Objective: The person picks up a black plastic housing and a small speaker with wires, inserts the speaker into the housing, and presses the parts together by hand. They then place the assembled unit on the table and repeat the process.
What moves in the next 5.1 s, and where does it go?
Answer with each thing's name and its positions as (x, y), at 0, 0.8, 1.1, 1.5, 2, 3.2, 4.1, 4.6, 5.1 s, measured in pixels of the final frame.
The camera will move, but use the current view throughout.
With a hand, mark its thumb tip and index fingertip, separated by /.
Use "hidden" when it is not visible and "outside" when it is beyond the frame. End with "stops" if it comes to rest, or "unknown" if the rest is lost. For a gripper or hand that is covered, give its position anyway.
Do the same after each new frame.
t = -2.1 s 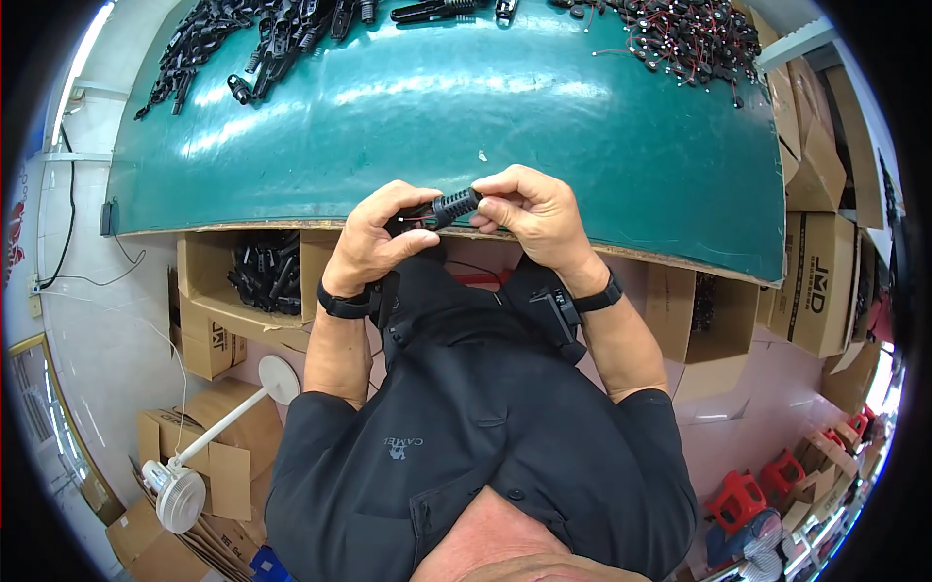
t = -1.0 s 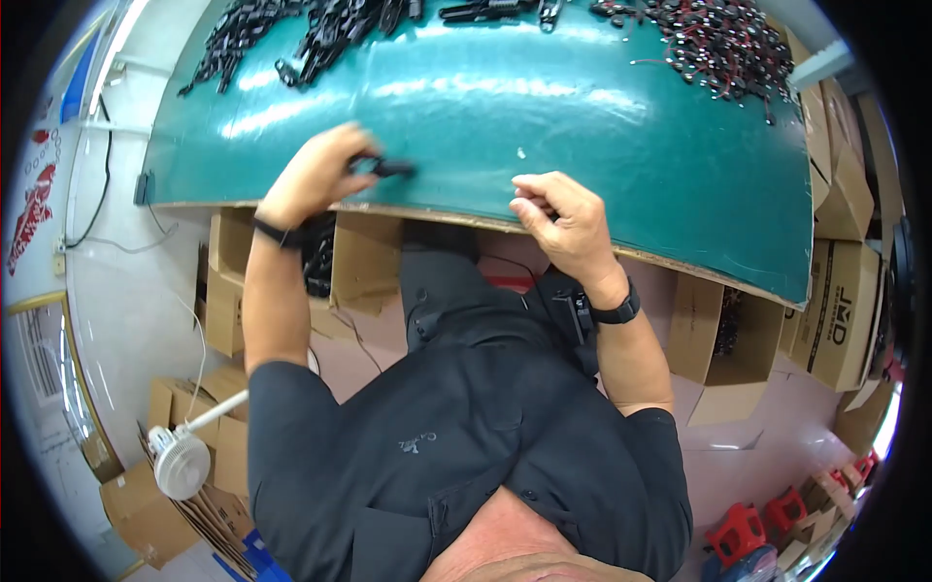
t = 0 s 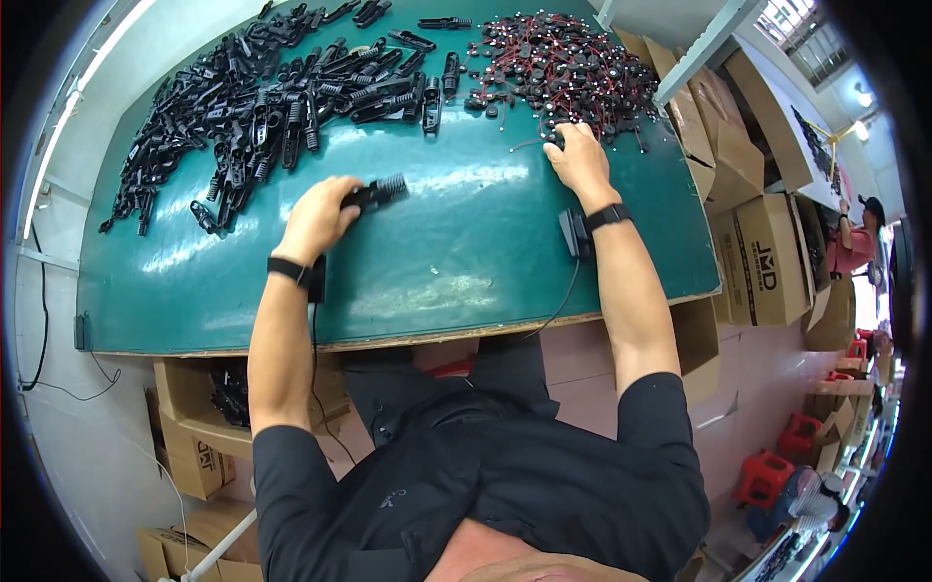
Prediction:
black plastic housing: (371, 195) (374, 283) (381, 288) (366, 300) (349, 311) (369, 311) (381, 309) (389, 308) (392, 309)
small round speaker with wires: hidden (513, 191) (497, 240) (468, 280) (436, 320) (408, 308) (421, 297) (427, 298) hidden
left hand: (353, 210)/(359, 183) (366, 301)/(360, 274) (371, 308)/(365, 279) (362, 318)/(355, 289) (355, 319)/(339, 291) (362, 323)/(355, 295) (376, 322)/(370, 293) (378, 326)/(378, 293) (381, 327)/(381, 296)
right hand: (548, 142)/(557, 130) (506, 195)/(511, 184) (480, 243)/(481, 230) (459, 288)/(461, 271) (429, 325)/(432, 307) (403, 308)/(397, 298) (428, 306)/(419, 289) (433, 306)/(423, 289) (434, 306)/(426, 291)

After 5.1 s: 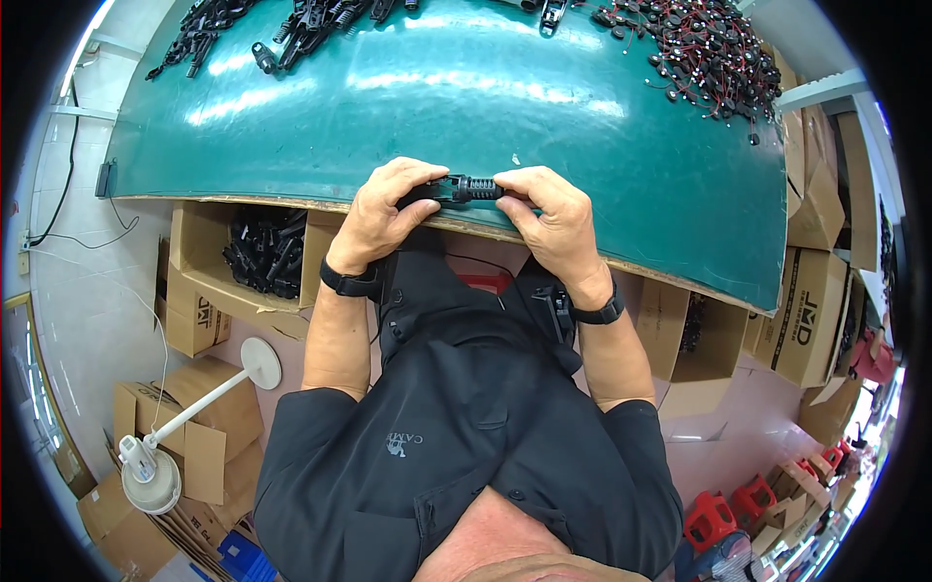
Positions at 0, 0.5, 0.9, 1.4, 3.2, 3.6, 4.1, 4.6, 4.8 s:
black plastic housing: (454, 189) (447, 190) (387, 150) (394, 137) hidden hidden hidden hidden hidden
black plastic housing: (552, 15) (552, 15) (552, 15) (552, 15) (442, 126) (434, 149) stops
small round speaker with wires: hidden hidden hidden hidden (665, 100) (621, 120) (604, 135) (609, 145) (614, 148)
left hand: (434, 207)/(447, 171) (428, 207)/(437, 173) (377, 161)/(389, 130) (393, 158)/(403, 132) (449, 169)/(453, 131) (416, 170)/(420, 165) (421, 167)/(413, 160) (421, 168)/(414, 158) (421, 169)/(416, 150)
right hand: (503, 201)/(501, 181) (497, 200)/(494, 178) (500, 196)/(503, 170) (494, 203)/(495, 181) (653, 100)/(663, 96) (620, 127)/(622, 116) (605, 143)/(603, 131) (598, 152)/(599, 133) (604, 149)/(611, 129)

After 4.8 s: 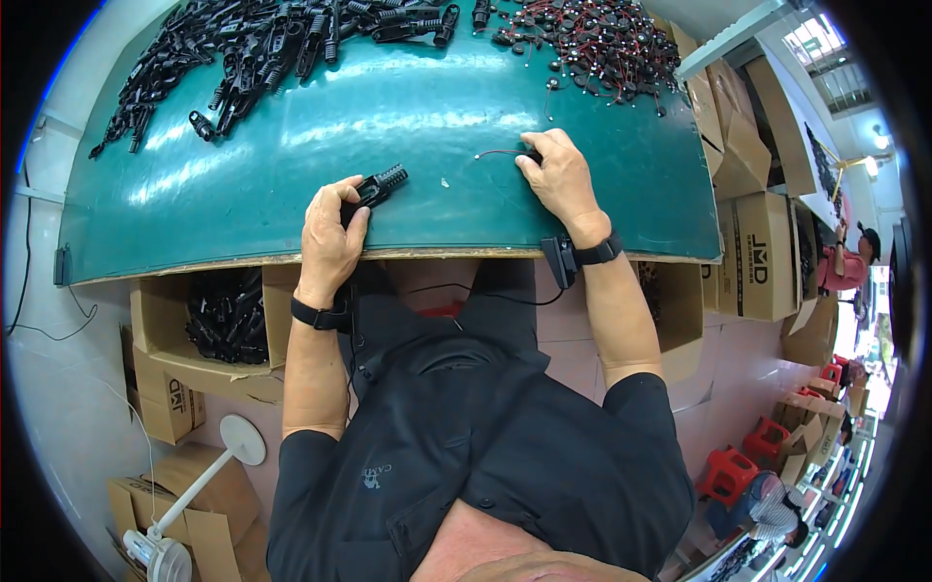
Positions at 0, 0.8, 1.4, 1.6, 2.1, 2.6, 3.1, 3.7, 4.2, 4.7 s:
black plastic housing: (373, 191) (370, 193) (384, 198) (378, 198) (369, 197) (376, 198) (376, 200) (376, 205) (382, 205) (385, 206)
small round speaker with wires: (532, 154) (537, 153) (498, 160) (478, 160) (451, 207) hidden hidden (417, 201) (426, 196) (425, 198)
left hand: (362, 210)/(355, 194) (362, 212)/(358, 178) (375, 224)/(371, 189) (372, 223)/(363, 189) (360, 227)/(342, 195) (363, 231)/(342, 200) (363, 232)/(346, 199) (369, 233)/(358, 197) (375, 231)/(369, 197) (377, 231)/(374, 197)
right hand: (523, 157)/(526, 138) (528, 155)/(533, 145) (491, 167)/(494, 144) (479, 172)/(481, 152) (451, 228)/(450, 211) (427, 245)/(423, 230) (417, 239)/(413, 224) (416, 216)/(419, 191) (427, 208)/(423, 179) (424, 211)/(422, 187)

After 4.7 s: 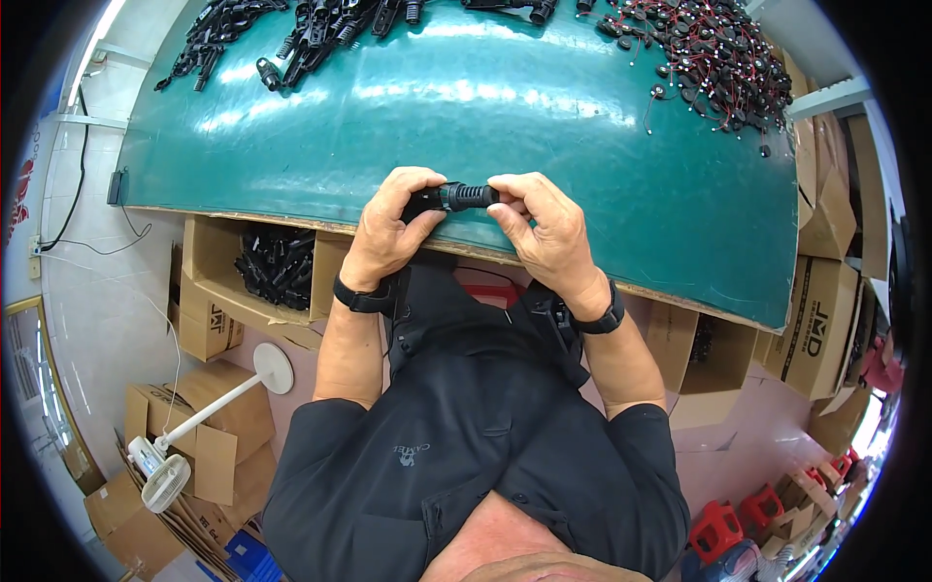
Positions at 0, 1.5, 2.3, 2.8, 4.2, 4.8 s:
black plastic housing: (447, 198) (408, 161) hidden hidden hidden hidden
black plastic housing: (498, 0) (498, 0) (498, 0) (458, 96) (462, 182) (454, 177)
small round speaker with wires: hidden hidden hidden hidden (634, 123) (593, 167)
left hand: (439, 215)/(440, 181) (389, 171)/(402, 150) (405, 185)/(403, 140) (426, 172)/(413, 114) (448, 201)/(451, 164) (443, 197)/(440, 163)
right hand: (491, 209)/(493, 183) (514, 214)/(518, 188) (549, 44)/(560, 31) (503, 101)/(497, 81) (624, 124)/(630, 116) (578, 157)/(572, 153)

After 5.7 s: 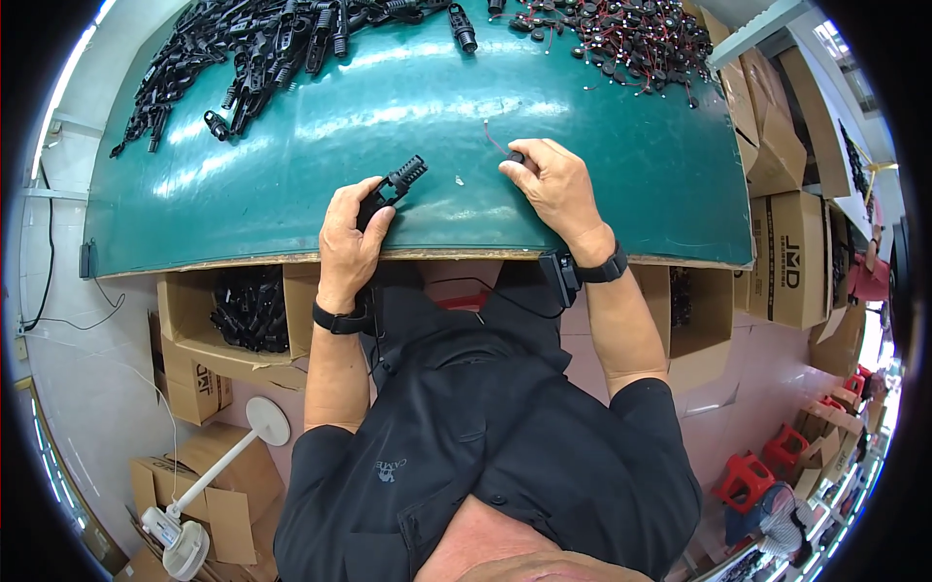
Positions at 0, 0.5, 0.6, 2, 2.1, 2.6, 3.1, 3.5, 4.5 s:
black plastic housing: (390, 189) (378, 204) (375, 211) (376, 222) (376, 221) (378, 224) (382, 219) (395, 215) (405, 217)
small round speaker with wires: (518, 159) (512, 183) (485, 204) (435, 215) (444, 211) (448, 209) (438, 211) (445, 206) (454, 204)
left hand: (389, 209)/(379, 180) (382, 220)/(372, 187) (380, 223)/(373, 189) (380, 232)/(376, 194) (380, 231)/(376, 194) (380, 230)/(378, 197) (382, 232)/(379, 197) (389, 234)/(385, 201) (397, 237)/(394, 204)
right hand: (514, 162)/(514, 150) (503, 186)/(487, 169) (483, 208)/(461, 190) (428, 227)/(419, 201) (433, 225)/(424, 198) (440, 221)/(433, 192) (433, 225)/(424, 195) (439, 216)/(439, 192) (457, 216)/(451, 201)

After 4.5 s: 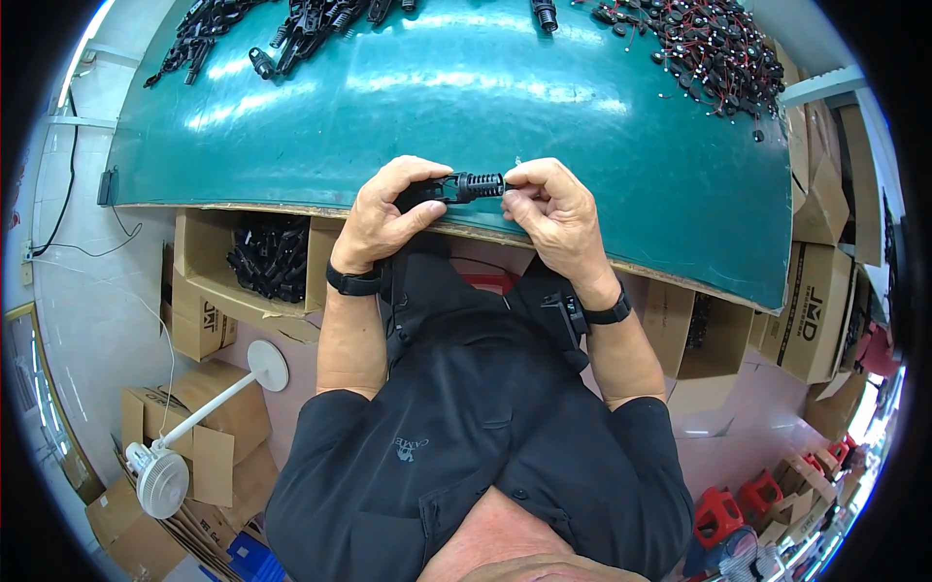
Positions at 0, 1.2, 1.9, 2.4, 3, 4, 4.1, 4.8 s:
black plastic housing: (454, 189) (454, 194) (446, 199) (436, 171) (310, 194) hidden hidden hidden
black plastic housing: (543, 13) (543, 13) (543, 13) (543, 13) (543, 13) (469, 84) (472, 88) (470, 97)
small round speaker with wires: hidden hidden hidden hidden hidden (604, 18) (604, 18) (579, 118)
left hand: (442, 208)/(444, 173) (441, 212)/(443, 180) (431, 217)/(440, 184) (416, 177)/(432, 151) (306, 214)/(299, 189) (425, 138)/(422, 83) (430, 134)/(427, 79) (442, 131)/(454, 92)
right hand: (509, 198)/(506, 181) (506, 206)/(503, 184) (494, 211)/(497, 192) (495, 206)/(499, 185) (499, 203)/(501, 186) (578, 38)/(585, 20) (600, 27)/(612, 11) (572, 124)/(565, 106)

